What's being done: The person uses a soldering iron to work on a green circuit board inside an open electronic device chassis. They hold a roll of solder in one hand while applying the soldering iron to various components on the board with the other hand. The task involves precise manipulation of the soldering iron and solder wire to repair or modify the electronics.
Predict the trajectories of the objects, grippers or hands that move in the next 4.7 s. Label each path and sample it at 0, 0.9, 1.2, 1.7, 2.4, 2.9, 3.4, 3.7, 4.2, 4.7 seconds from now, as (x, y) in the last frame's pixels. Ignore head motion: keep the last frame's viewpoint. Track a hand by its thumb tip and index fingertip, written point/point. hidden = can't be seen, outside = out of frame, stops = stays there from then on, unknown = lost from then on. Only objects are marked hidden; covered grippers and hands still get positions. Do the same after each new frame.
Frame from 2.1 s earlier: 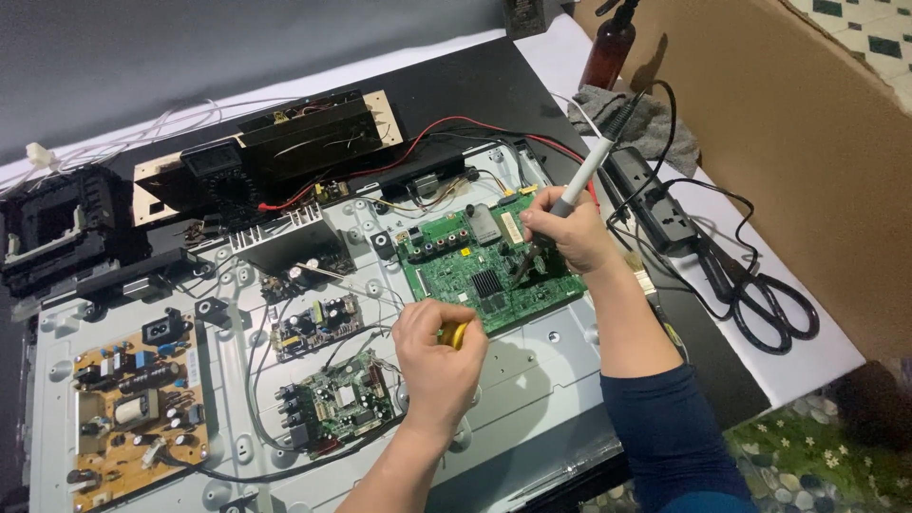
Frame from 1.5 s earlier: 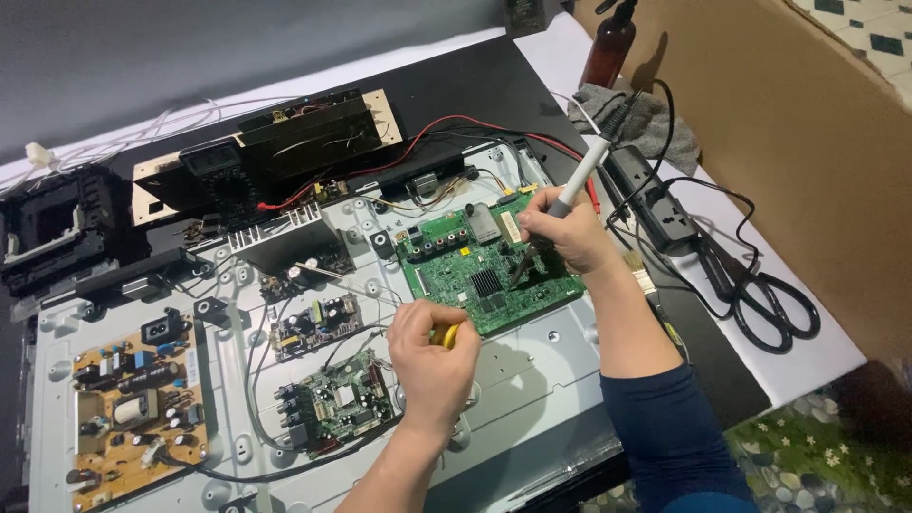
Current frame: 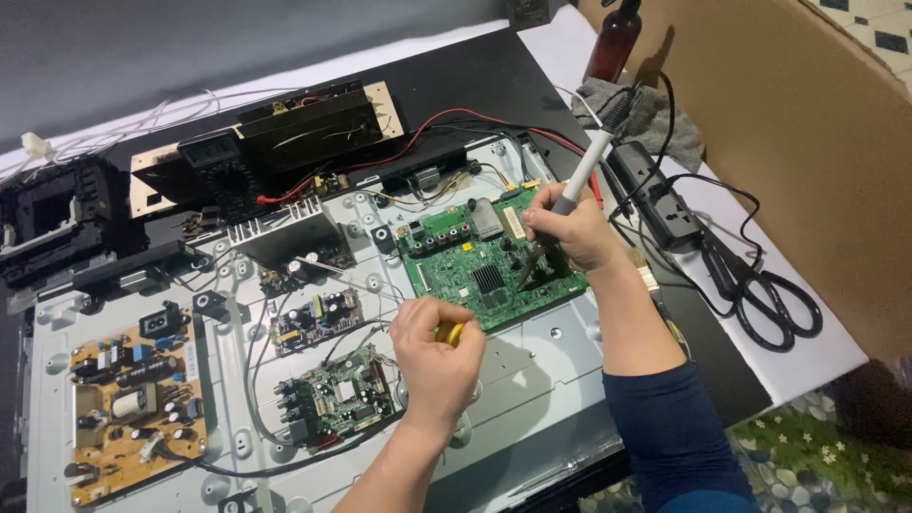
grey and white soldering iron: (569, 198) (563, 201) (560, 204) (558, 204) (558, 205) (554, 207) stops
small yellow roll of solder wire: (450, 333) (454, 335) (451, 338) (450, 339) (446, 340) (446, 344) (459, 389) (467, 383) stops
left hand: (466, 330)/(471, 325) (468, 331)/(474, 329) (465, 336)/(470, 336) (465, 335)/(470, 335) (459, 334)/(466, 334) (459, 340)/(466, 341) (471, 373)/(470, 386) (479, 369)/(478, 377) (482, 366)/(480, 377) (474, 365)/(477, 377)
right hand: (518, 216)/(529, 220) (517, 218)/(528, 224) (514, 224)/(523, 226) (513, 226)/(521, 228) (510, 227)/(519, 229) stops

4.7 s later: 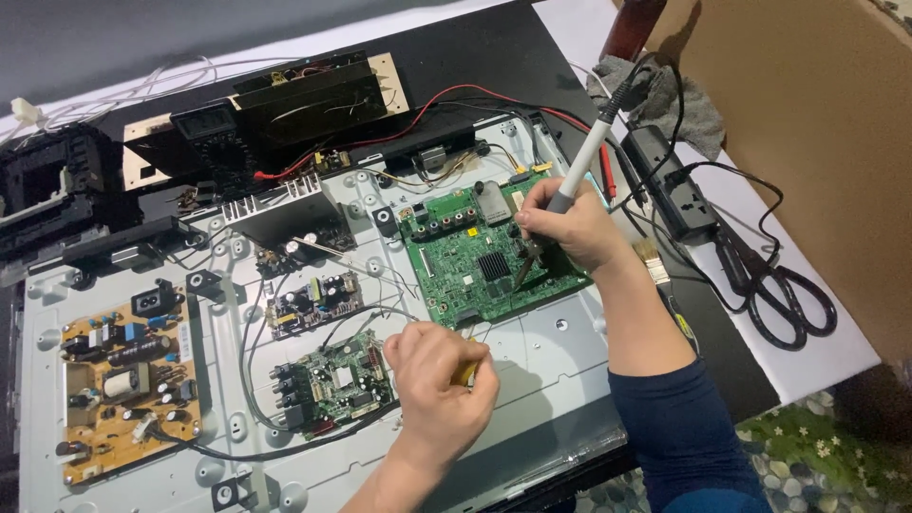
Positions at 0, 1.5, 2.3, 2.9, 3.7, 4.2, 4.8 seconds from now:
small yellow roll of solder wire: (465, 372) (454, 369) (450, 370) (451, 368) (450, 364) (449, 362) (443, 367)
left hand: (477, 357)/(480, 370) (468, 355)/(470, 370) (464, 358)/(464, 372) (468, 352)/(465, 369) (466, 347)/(466, 359) (464, 343)/(467, 354) (458, 347)/(462, 362)

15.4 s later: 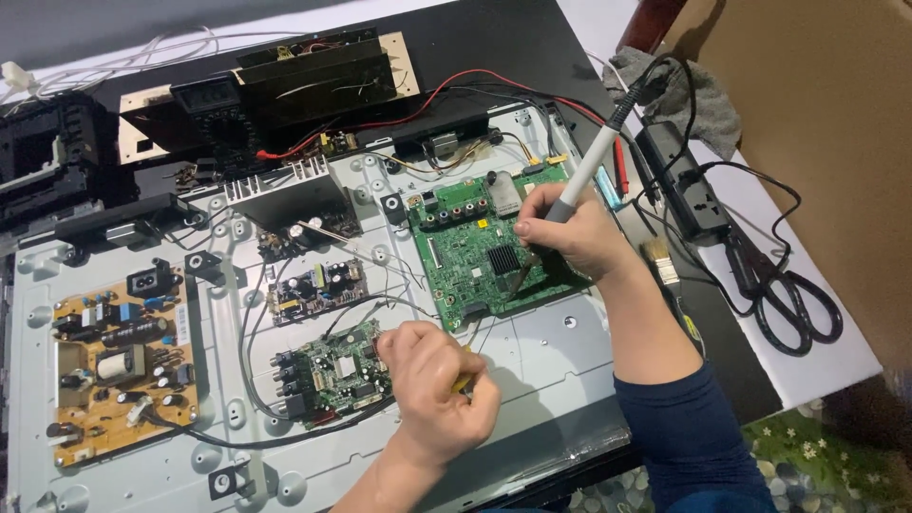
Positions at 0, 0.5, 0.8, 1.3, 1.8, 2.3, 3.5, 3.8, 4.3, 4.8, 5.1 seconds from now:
small yellow roll of solder wire: (462, 382) (463, 382) (463, 381) (464, 383) (463, 382) (452, 384) (436, 371) (434, 367) stops
left hand: (470, 375)/(472, 379) (471, 376)/(469, 382) (471, 376)/(471, 381) (469, 377)/(470, 384) (469, 377)/(469, 382) (462, 364)/(467, 378) (451, 353)/(453, 366) (449, 349)/(451, 362) (457, 350)/(458, 361) stops
right hand: (512, 229)/(524, 229) (512, 228)/(524, 229) (513, 227)/(526, 229) (514, 229)/(526, 230) (513, 228)/(523, 230) (523, 215)/(534, 217) (513, 218)/(521, 221) (516, 214)/(526, 214) stops

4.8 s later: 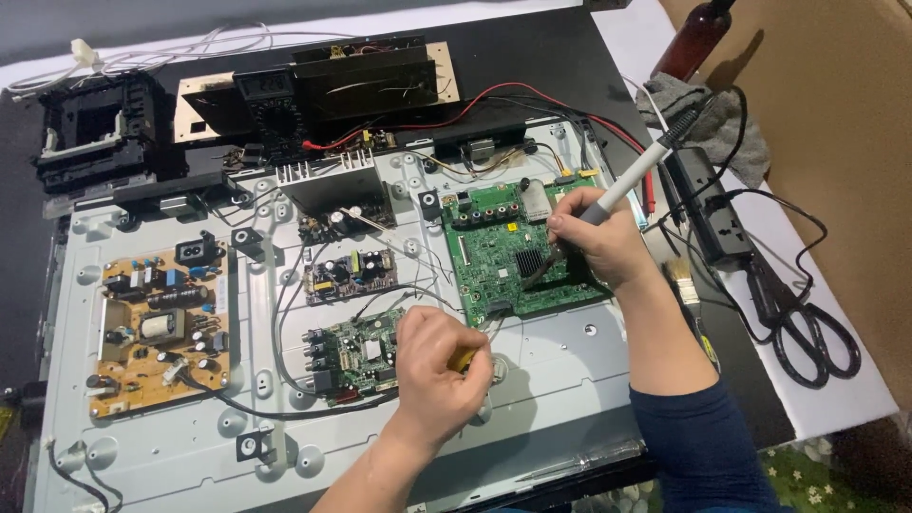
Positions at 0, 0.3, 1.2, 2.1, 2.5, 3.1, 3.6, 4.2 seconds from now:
grey and white soldering iron: (601, 207) (600, 207) (605, 204) (605, 204) (604, 203) (606, 203) (617, 218) (598, 251)
right hand: (547, 220)/(557, 223) (547, 220)/(556, 223) (551, 215)/(559, 218) (551, 211)/(560, 217) (549, 214)/(558, 219) (551, 212)/(560, 217) (562, 217)/(568, 226) (541, 250)/(548, 261)

